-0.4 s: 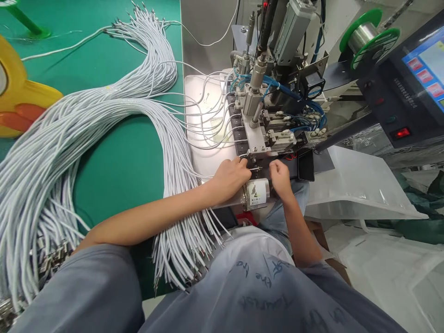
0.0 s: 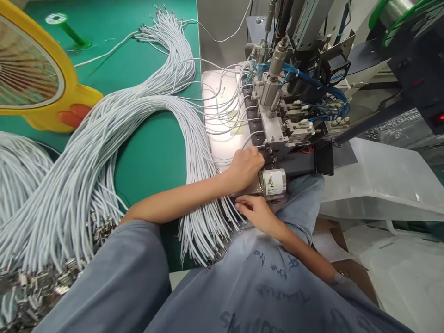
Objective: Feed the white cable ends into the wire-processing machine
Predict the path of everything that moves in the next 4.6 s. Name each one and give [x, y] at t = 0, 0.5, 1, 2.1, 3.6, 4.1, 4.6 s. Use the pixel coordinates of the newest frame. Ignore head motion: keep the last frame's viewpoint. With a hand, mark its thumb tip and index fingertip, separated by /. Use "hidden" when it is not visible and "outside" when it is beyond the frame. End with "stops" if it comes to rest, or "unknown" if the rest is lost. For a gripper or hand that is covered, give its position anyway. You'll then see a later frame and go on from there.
white cable: [223, 164] [235, 151] stops
white cable: hidden [236, 213] [282, 169] [278, 162] [272, 158] stops
left hand: [254, 161]/[254, 163] [293, 196]/[287, 197] [287, 174]/[288, 166] [275, 163]/[273, 168] [261, 161]/[270, 158] [264, 162]/[271, 158] [265, 163]/[271, 159]
right hand: [239, 203]/[235, 204] [238, 209]/[236, 213] [280, 174]/[280, 172] [283, 161]/[279, 166] [277, 155]/[276, 159] stops

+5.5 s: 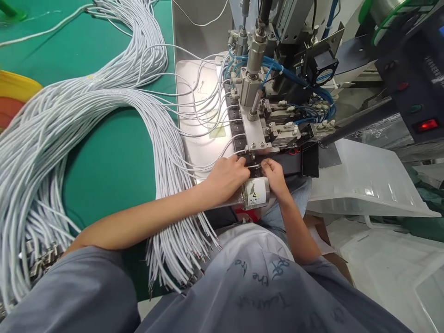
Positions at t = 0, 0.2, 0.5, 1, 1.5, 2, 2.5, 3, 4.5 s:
white cable: [253, 166] [237, 161] [239, 159] [213, 153] stops
white cable: hidden hidden [211, 223] [265, 173] [264, 166] [261, 168] [262, 167] [258, 167] [234, 158]
left hand: [237, 171]/[238, 176] [232, 166]/[238, 161] [239, 167]/[240, 167] [263, 174]/[262, 175] [260, 168]/[266, 171] [260, 170]/[263, 173] [258, 170]/[260, 171] [246, 169]/[253, 167] [233, 164]/[237, 159]
right hand: [263, 159]/[264, 168] [269, 178]/[263, 183] [210, 227]/[210, 234] [264, 174]/[266, 173] [267, 166]/[264, 167] [266, 164]/[261, 168] [266, 163]/[263, 173] [264, 163]/[261, 166] [213, 222]/[210, 225]

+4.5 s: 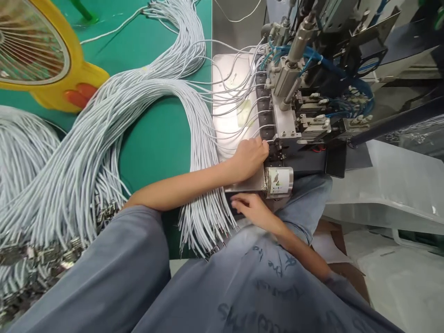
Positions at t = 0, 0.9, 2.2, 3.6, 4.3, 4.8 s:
white cable: [259, 145] [243, 143] stops
white cable: hidden [300, 171] [293, 158] [281, 153] [278, 154] [266, 149]
left hand: [258, 151]/[261, 147] [293, 168]/[292, 165] [281, 157]/[282, 161] [270, 160]/[279, 156] [262, 158]/[261, 163] [265, 156]/[267, 156]
right hand: [235, 202]/[232, 205] [290, 169]/[293, 170] [295, 159]/[293, 169] [284, 153]/[284, 158] [287, 148]/[288, 158] [238, 202]/[236, 205]

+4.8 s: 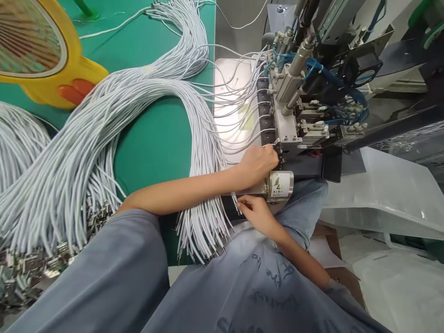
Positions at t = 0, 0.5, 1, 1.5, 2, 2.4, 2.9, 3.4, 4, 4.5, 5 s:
white cable: [267, 153] [244, 144] stops
white cable: [237, 203] [279, 192] [294, 159] [292, 161] [292, 160] [292, 161] [284, 159] [281, 159] [280, 160] stops
left hand: [266, 159]/[268, 160] [299, 181]/[290, 179] [290, 160]/[296, 162] [287, 160]/[285, 165] [287, 161]/[285, 167] [284, 156]/[279, 163] [270, 160]/[271, 165] [273, 161]/[275, 163] [272, 163]/[274, 162] [264, 161]/[262, 167] [263, 163]/[262, 168]
right hand: [238, 205]/[236, 208] [272, 189]/[269, 191] [297, 158]/[296, 159] [294, 160]/[290, 161] [296, 160]/[293, 168] [293, 160]/[290, 169] [292, 158]/[286, 161] [286, 156]/[285, 160] [285, 152]/[286, 163] [290, 157]/[279, 157] [287, 152]/[286, 162]

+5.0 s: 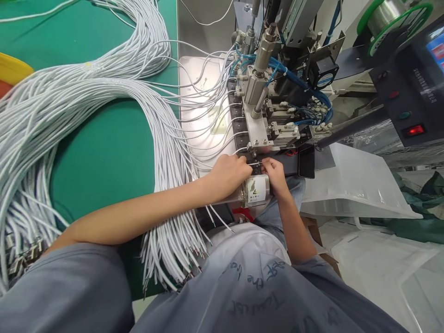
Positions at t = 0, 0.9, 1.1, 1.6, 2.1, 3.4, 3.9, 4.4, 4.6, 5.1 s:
white cable: [254, 165] [221, 155] [221, 155] [221, 155] [221, 155] [221, 155] [221, 155] [221, 155] [221, 155] hidden
white cable: hidden [268, 191] [273, 178] [270, 176] [270, 175] [260, 161] [259, 162] [258, 162] [257, 161] [240, 156]
left hand: [238, 170]/[238, 175] [276, 191]/[279, 183] [270, 176]/[272, 179] [266, 175]/[270, 180] [267, 176]/[270, 181] [246, 169]/[256, 164] [245, 169]/[252, 165] [247, 169]/[253, 165] [246, 168]/[251, 167] [234, 162]/[237, 161]
right hand: [262, 157]/[262, 166] [262, 192]/[265, 193] [279, 177]/[276, 173] [273, 172]/[269, 173] [275, 170]/[268, 175] [261, 161]/[261, 165] [261, 160]/[261, 166] [260, 158]/[261, 164] [259, 157]/[262, 167] [261, 184]/[258, 194]

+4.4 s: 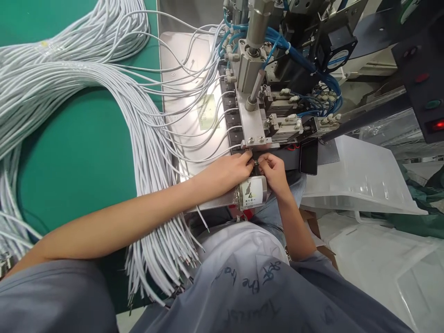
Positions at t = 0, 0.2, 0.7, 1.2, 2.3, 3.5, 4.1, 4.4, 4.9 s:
white cable: [255, 162] [254, 161] [233, 155] [208, 153] [208, 153] [208, 153] [208, 153] [208, 153] hidden
white cable: hidden hidden hidden [250, 210] [261, 165] [255, 162] [254, 162] [255, 162] [244, 161]
left hand: [242, 168]/[250, 164] [242, 168]/[247, 165] [227, 162]/[231, 160] [267, 190]/[259, 189] [255, 167]/[256, 171] [240, 165]/[243, 167] [244, 167]/[249, 165] [242, 167]/[247, 164] [231, 166]/[231, 171]
right hand: [257, 156]/[259, 163] [256, 156]/[260, 165] [257, 187]/[255, 197] [241, 204]/[242, 215] [263, 162]/[255, 164] [261, 159]/[259, 162] [258, 160]/[258, 163] [257, 157]/[257, 162] [273, 160]/[269, 168]

